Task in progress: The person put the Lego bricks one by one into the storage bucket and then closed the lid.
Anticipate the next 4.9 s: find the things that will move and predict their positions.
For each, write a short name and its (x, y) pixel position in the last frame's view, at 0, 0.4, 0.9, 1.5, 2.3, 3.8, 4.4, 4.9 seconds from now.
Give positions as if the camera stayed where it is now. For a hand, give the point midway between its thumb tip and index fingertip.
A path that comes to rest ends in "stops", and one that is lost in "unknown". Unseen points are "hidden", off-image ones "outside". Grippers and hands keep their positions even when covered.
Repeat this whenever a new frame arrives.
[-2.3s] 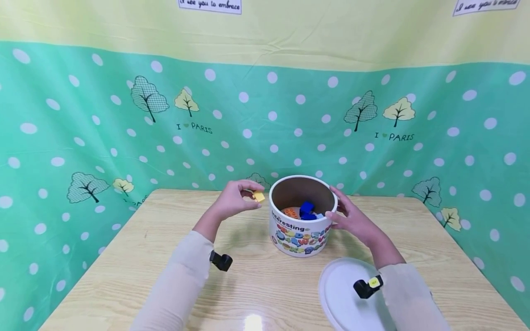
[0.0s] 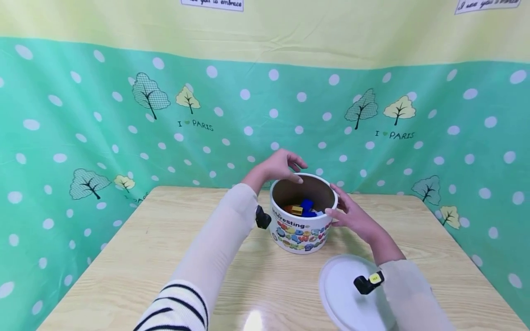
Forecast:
round white bucket lid: (359, 294) (359, 294) (359, 294) (359, 294) (359, 294) (360, 295) (372, 319) (358, 300)
left hand: (303, 175) (295, 179) (287, 186) (272, 208) (281, 252) (320, 286) (322, 281) (320, 282)
right hand: (327, 197) (333, 196) (342, 198) (354, 216) (380, 242) (393, 286) (381, 288) (381, 284)

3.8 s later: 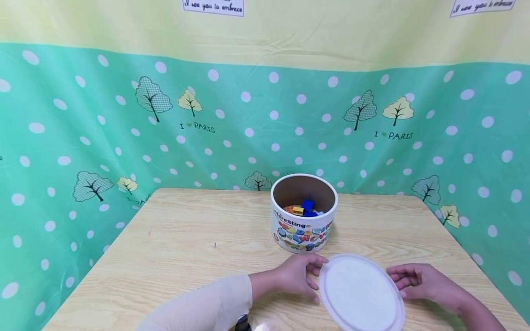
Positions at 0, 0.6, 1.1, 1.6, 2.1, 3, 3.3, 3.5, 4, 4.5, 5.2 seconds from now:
round white bucket lid: (361, 293) (374, 317) (359, 299) (357, 290) (349, 279) (340, 269) (332, 260) (325, 251) (310, 226) (312, 194) (314, 176)
left hand: (321, 285) (323, 280) (321, 281) (319, 272) (312, 257) (298, 254) (289, 246) (279, 236) (262, 212) (263, 194) (267, 185)
right hand: (394, 284) (383, 286) (383, 283) (385, 275) (383, 268) (380, 259) (375, 251) (367, 245) (352, 225) (351, 200) (349, 192)

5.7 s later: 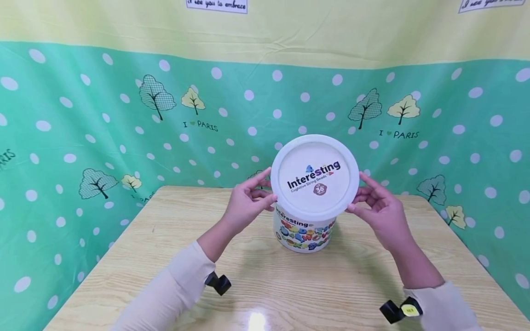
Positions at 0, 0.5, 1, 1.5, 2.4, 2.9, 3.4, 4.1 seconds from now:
round white bucket lid: (315, 177) (315, 179) (315, 191) (311, 192) (308, 193) stops
left hand: (272, 183) (277, 186) (278, 192) stops
right hand: (353, 189) (349, 190) (350, 198) (343, 197) (337, 198) (334, 197) stops

